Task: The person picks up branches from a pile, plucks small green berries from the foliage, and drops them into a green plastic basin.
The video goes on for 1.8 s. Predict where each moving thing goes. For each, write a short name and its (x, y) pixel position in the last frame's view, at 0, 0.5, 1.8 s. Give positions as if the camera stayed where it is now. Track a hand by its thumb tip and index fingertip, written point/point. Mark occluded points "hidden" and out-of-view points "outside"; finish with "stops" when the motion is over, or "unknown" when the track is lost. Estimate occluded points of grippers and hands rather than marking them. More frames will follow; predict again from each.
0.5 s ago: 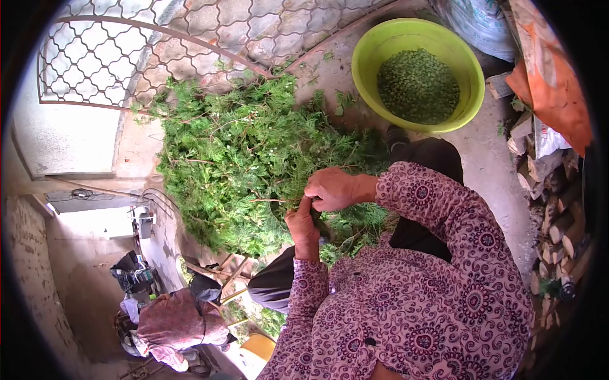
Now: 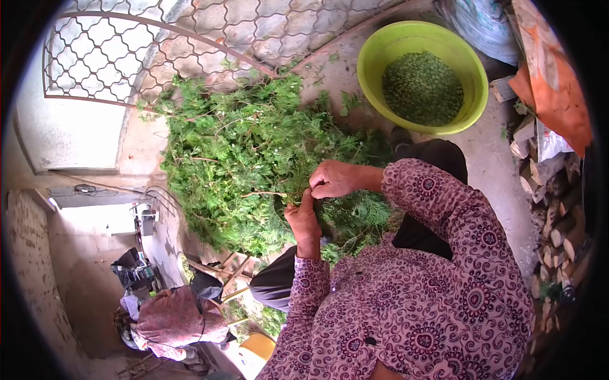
left hand: (308, 192)/(308, 188) (298, 195)/(297, 194) (298, 195)/(299, 193)
right hand: (319, 193)/(327, 188) (314, 165)/(317, 175) (319, 178)/(315, 181)

